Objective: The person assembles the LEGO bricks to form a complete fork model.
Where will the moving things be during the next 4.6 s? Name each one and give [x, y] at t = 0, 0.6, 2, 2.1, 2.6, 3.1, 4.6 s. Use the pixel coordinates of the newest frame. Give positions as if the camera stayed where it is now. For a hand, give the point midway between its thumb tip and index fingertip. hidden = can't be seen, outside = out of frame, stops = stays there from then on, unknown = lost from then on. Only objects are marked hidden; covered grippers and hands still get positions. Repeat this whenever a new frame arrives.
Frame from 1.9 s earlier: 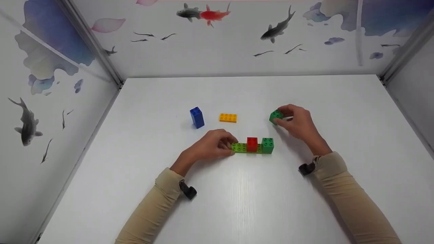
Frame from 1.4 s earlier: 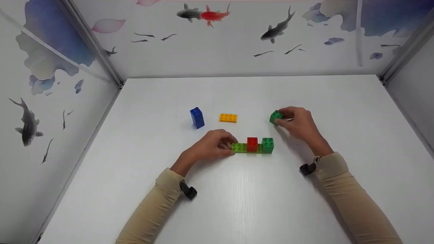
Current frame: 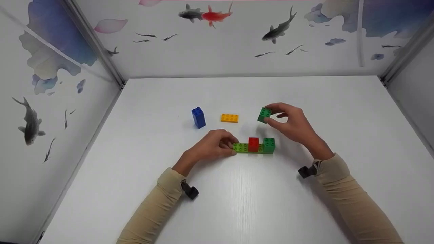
green square LEGO brick: [264, 115] [259, 117] [242, 135] [241, 136] [239, 141] stops
right hand: [267, 115] [262, 117] [246, 135] [245, 137] [243, 143] stops

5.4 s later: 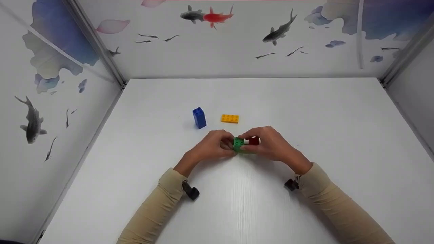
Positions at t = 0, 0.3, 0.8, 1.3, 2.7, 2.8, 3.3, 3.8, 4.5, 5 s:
left hand: [239, 149] [239, 149] [239, 149] [239, 149] [240, 150] [240, 150] [240, 150] [237, 148] [235, 120] [233, 121]
right hand: [243, 145] [243, 145] [243, 146] [243, 146] [258, 145] [260, 145] [268, 148] stops

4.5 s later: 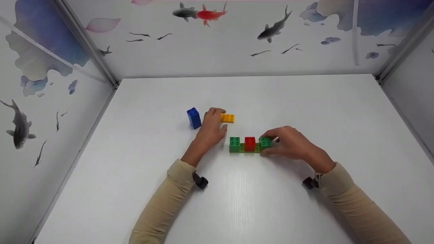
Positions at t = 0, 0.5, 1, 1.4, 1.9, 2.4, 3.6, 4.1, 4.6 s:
green square LEGO brick: [235, 144] [235, 144] [235, 144] [235, 143] [235, 145] [239, 137] [237, 136] stops
long lime LEGO plate with red and green bricks: [250, 146] [250, 146] [250, 146] [250, 146] [250, 146] [254, 139] [253, 139] stops
flat yellow LEGO plate: [227, 118] [228, 119] [229, 121] [229, 123] [231, 128] [232, 133] [249, 146] stops
left hand: [231, 120] [229, 120] [229, 124] [229, 125] [230, 131] [233, 135] [243, 144] [240, 141] [235, 139]
right hand: [264, 149] [264, 148] [264, 148] [265, 148] [266, 148] [270, 142] [268, 141] stops

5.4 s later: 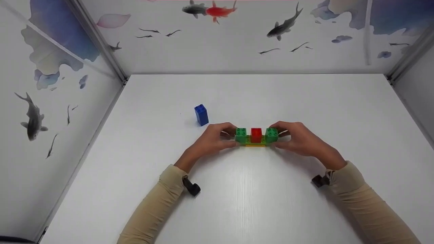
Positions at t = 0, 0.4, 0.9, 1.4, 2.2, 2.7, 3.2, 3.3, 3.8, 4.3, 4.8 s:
left hand: [241, 140] [241, 140] [241, 140] [241, 141] [241, 141] [241, 137] [219, 106] [214, 104] [207, 108] [206, 113] [209, 114]

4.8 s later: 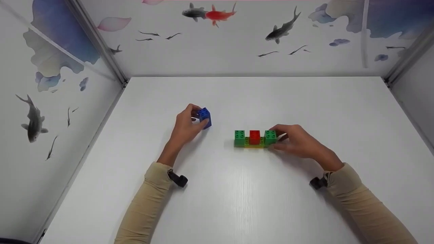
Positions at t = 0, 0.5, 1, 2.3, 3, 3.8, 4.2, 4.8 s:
green square LEGO brick: [239, 138] [239, 134] [239, 124] [237, 123] [235, 126] stops
long lime LEGO plate with red and green bricks: [254, 140] [254, 136] [256, 128] [254, 127] [252, 129] stops
flat yellow LEGO plate: [254, 146] [253, 144] [254, 136] stops
tall blue LEGO brick: [205, 117] [215, 120] [226, 126] [250, 144] stops
left hand: [209, 116] [218, 118] [230, 124] [253, 140] [242, 132] [238, 134] stops
right hand: [273, 143] [273, 139] [273, 133] stops

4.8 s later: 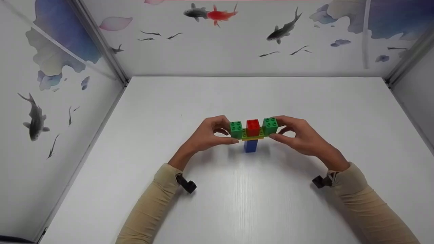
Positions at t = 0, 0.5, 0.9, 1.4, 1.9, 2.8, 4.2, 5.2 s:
green square LEGO brick: [236, 129] [237, 129] [236, 130] [236, 131] [236, 130] [237, 119] [243, 117] [244, 120]
long lime LEGO plate with red and green bricks: [253, 130] [254, 131] [253, 131] [253, 131] [253, 131] [253, 124] [257, 122] [258, 124]
flat yellow LEGO plate: [253, 138] [253, 138] [253, 139] [253, 139] [253, 139] [253, 132] [257, 127] [258, 129]
left hand: [237, 137] [238, 138] [237, 138] [237, 139] [237, 138] [238, 121] [243, 118] [243, 120]
right hand: [272, 131] [272, 132] [272, 132] [271, 132] [272, 133] [276, 121] stops

